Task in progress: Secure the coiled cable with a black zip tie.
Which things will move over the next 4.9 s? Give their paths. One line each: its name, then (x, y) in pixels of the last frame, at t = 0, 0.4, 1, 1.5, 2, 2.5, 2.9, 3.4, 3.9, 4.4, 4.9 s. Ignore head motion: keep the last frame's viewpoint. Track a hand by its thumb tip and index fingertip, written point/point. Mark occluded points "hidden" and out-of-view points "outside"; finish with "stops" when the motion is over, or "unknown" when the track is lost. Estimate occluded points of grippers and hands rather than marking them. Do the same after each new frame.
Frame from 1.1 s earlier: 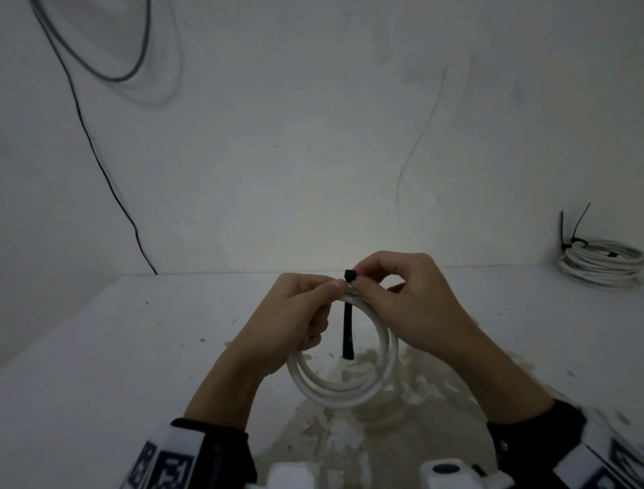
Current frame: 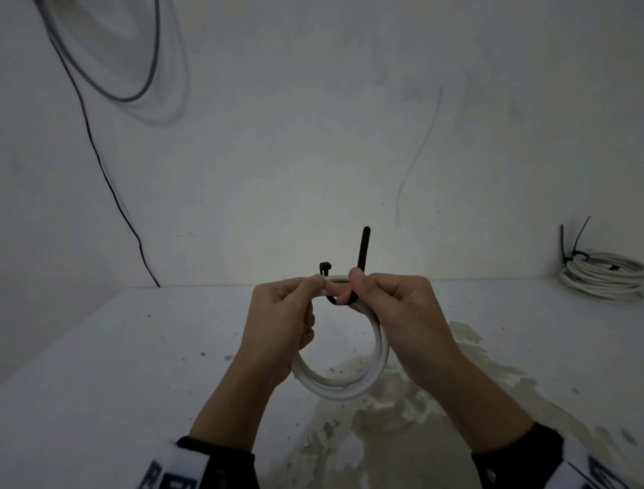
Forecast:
coiled white cable: (339, 338) (339, 341) (341, 341) (344, 345) (338, 341) (335, 341) (330, 346) (360, 374) (362, 369) (371, 383) (361, 393)
black zip tie: (351, 284) (344, 288) (347, 289) (351, 291) (353, 292) (359, 293) (348, 294) (389, 307) (378, 292) (385, 296) (383, 304)
left hand: (317, 277)/(340, 287) (316, 276)/(335, 280) (320, 275)/(341, 277) (332, 275)/(354, 273) (342, 281)/(361, 273) (355, 288)/(367, 295) (349, 290)/(371, 284) (387, 315)/(412, 307) (367, 299)/(380, 299) (375, 311)/(368, 320) (370, 320)/(365, 330)
right hand: (355, 269)/(333, 298) (355, 281)/(354, 297) (351, 277)/(353, 320) (358, 279)/(358, 317) (356, 276)/(358, 304) (359, 264)/(362, 308) (347, 274)/(349, 301) (389, 263)/(387, 267) (367, 269)/(363, 274) (376, 268)/(378, 274) (376, 276)/(377, 282)

